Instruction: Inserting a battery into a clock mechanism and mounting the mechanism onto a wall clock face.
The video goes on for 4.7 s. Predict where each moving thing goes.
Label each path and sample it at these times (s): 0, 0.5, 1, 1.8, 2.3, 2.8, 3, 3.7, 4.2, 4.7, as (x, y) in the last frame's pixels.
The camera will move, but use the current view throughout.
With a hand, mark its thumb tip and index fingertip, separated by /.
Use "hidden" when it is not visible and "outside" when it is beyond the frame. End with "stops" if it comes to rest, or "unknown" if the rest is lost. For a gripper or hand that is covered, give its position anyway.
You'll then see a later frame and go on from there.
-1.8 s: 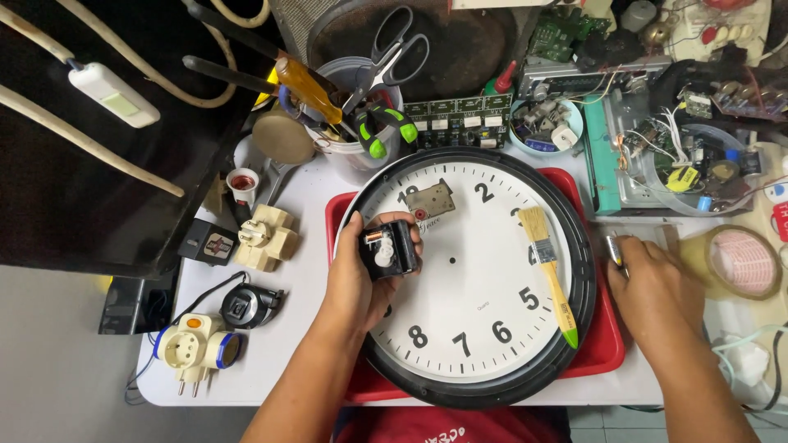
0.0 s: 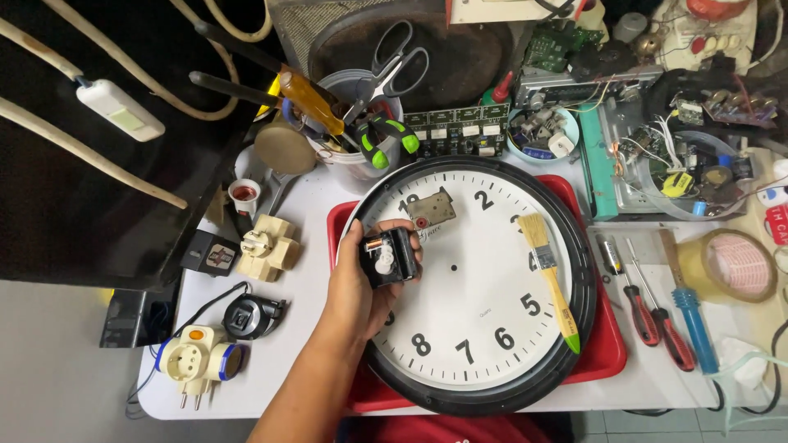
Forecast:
black clock mechanism with white gears: (389, 257) (389, 257) (386, 260) (403, 269) (412, 275) (414, 275) (417, 274) (426, 268) (423, 277) (422, 277)
left hand: (357, 225)/(409, 228) (353, 224)/(407, 226) (351, 223)/(404, 229) (373, 228)/(424, 238) (383, 232)/(428, 243) (386, 232)/(429, 242) (380, 234)/(431, 241) (433, 312)/(409, 238) (431, 309)/(412, 252) (430, 311)/(409, 255)

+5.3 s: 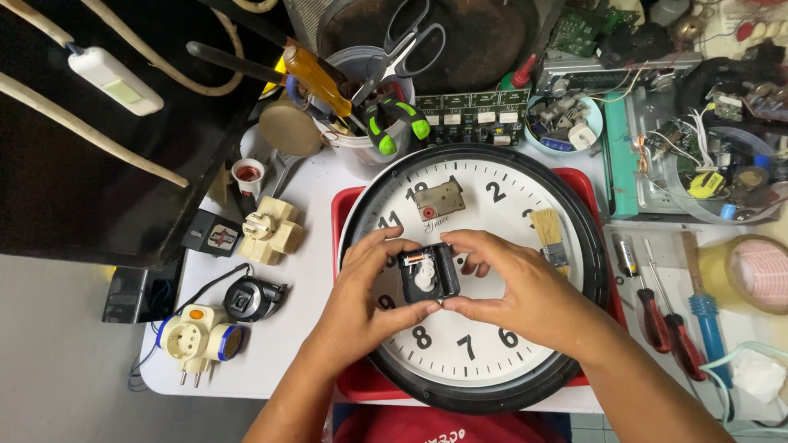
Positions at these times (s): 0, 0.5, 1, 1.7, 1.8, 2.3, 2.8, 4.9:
black clock mechanism with white gears: (427, 273) (427, 274) (423, 280) (416, 287) (416, 287) (421, 285) (422, 285) (424, 277)
right hand: (448, 309)/(442, 240) (447, 309)/(440, 244) (448, 312)/(439, 248) (621, 278)/(618, 245) (673, 283)/(671, 254) (725, 308)/(724, 287) (668, 302)/(668, 279) unknown

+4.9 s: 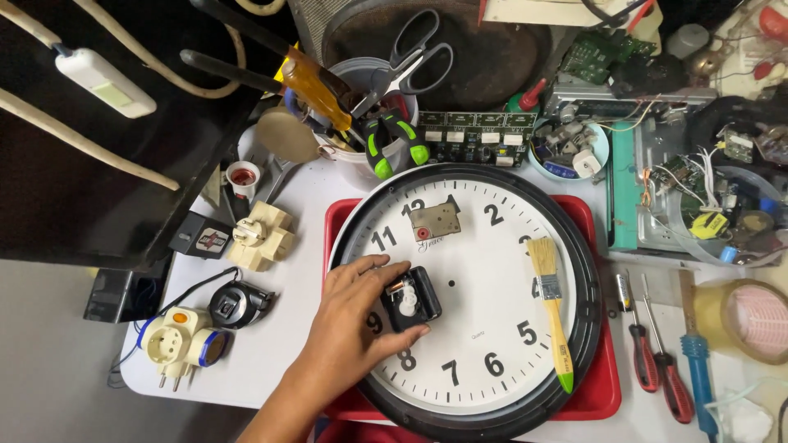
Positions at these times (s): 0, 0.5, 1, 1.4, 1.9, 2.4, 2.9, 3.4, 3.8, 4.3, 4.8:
black clock mechanism with white gears: (410, 299) (411, 299) (420, 290) (422, 300) (429, 298) (429, 301) (428, 304) (427, 305) stops
left hand: (427, 334)/(407, 266) (425, 335)/(407, 267) (432, 325)/(415, 262) (433, 335)/(421, 270) (440, 335)/(433, 269) (439, 339)/(430, 271) (437, 342)/(431, 272) (437, 343)/(429, 274) (437, 347)/(428, 276) stops

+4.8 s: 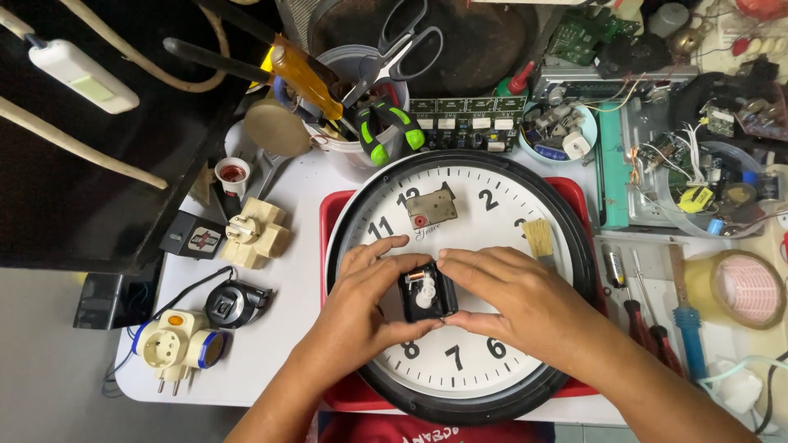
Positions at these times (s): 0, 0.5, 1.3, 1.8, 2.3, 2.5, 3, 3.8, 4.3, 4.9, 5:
black clock mechanism with white gears: (427, 292) (429, 296) (432, 306) (433, 306) (434, 308) stops
left hand: (439, 330)/(427, 262) (440, 336)/(430, 265) (443, 344)/(435, 275) (445, 346)/(435, 276) (445, 348)/(435, 278) (445, 348)/(437, 278) stops
right hand: (448, 320)/(438, 264) (450, 327)/(443, 259) (452, 334)/(450, 277) (455, 335)/(452, 282) (454, 336)/(454, 284) (455, 338)/(455, 283) (456, 338)/(454, 285) (455, 337)/(454, 285) (458, 339)/(457, 289) stops

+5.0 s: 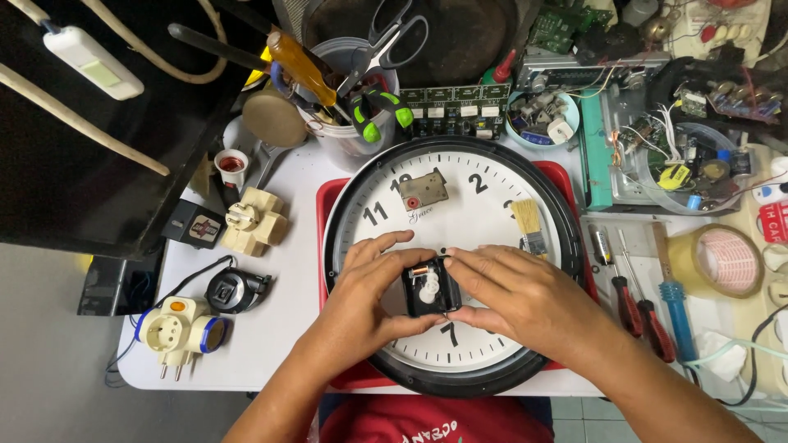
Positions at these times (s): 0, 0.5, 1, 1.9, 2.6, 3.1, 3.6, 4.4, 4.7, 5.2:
left hand: (443, 323)/(433, 257) (442, 323)/(432, 257) (441, 322)/(432, 255) (444, 323)/(434, 257) (450, 311)/(439, 262) stops
right hand: (451, 314)/(450, 266) (452, 315)/(447, 259) (452, 314)/(451, 255) (459, 317)/(458, 255) (461, 265)/(456, 259) stops

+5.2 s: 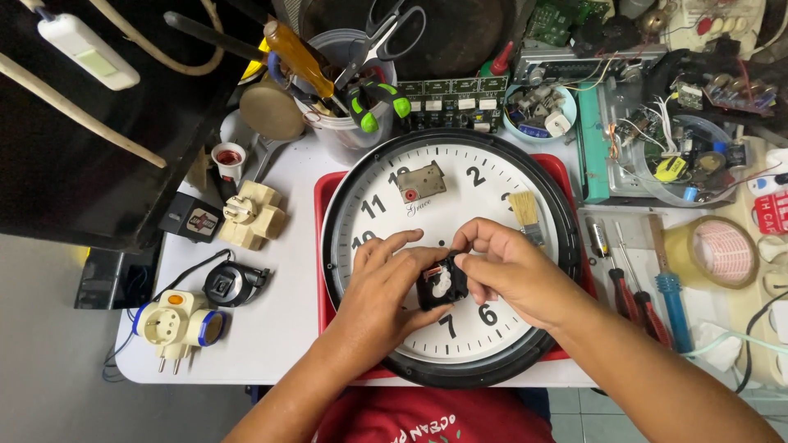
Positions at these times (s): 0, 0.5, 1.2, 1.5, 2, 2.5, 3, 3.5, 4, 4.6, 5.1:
left hand: (453, 306)/(443, 259) (452, 304)/(442, 257) (452, 302)/(441, 257) (453, 301)/(441, 256) (453, 301)/(442, 255) (454, 306)/(442, 257) (444, 318)/(439, 256) stops

